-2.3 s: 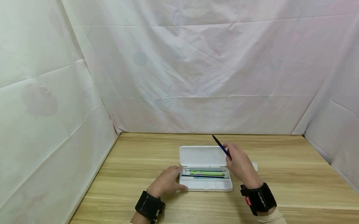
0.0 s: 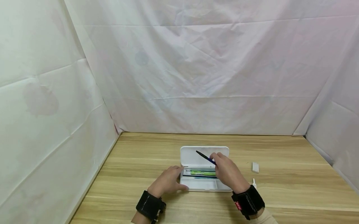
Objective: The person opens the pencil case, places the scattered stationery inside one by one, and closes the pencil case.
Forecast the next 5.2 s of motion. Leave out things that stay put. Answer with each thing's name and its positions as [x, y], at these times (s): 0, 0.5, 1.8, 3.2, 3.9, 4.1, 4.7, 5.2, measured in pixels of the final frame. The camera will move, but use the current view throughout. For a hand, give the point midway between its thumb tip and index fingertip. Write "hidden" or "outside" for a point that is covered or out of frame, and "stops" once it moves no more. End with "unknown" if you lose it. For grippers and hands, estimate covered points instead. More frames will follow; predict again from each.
blue and black pen: hidden [208, 161] [207, 164] [205, 176] stops

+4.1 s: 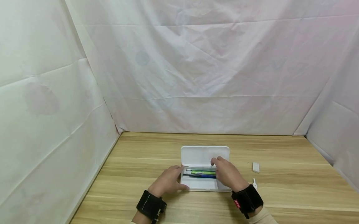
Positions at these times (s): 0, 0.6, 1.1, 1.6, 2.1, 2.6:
pink drawing compass: [255, 185] [255, 185] [255, 185] [255, 185] [255, 185] [266, 202]
right hand: [215, 171] [219, 170] [224, 170] [238, 175] [251, 183] [256, 192]

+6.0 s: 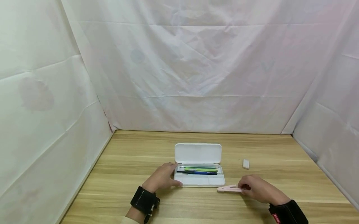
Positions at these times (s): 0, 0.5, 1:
pink drawing compass: [232, 189] [226, 185] [219, 180]
right hand: [241, 193] [235, 189] [228, 184]

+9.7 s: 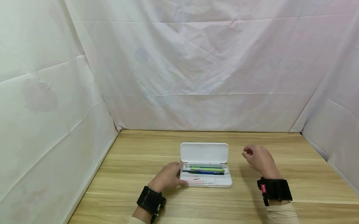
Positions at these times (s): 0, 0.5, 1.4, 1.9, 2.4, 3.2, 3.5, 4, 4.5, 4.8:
small white eraser: [252, 164] [252, 164] [252, 164] [252, 162] [252, 161] [251, 161] [251, 162] [250, 161] [247, 157] [243, 156]
right hand: [245, 155] [251, 155] [255, 158] [254, 159] [255, 161] [257, 168] [257, 168] [254, 166] [250, 161] [247, 161]

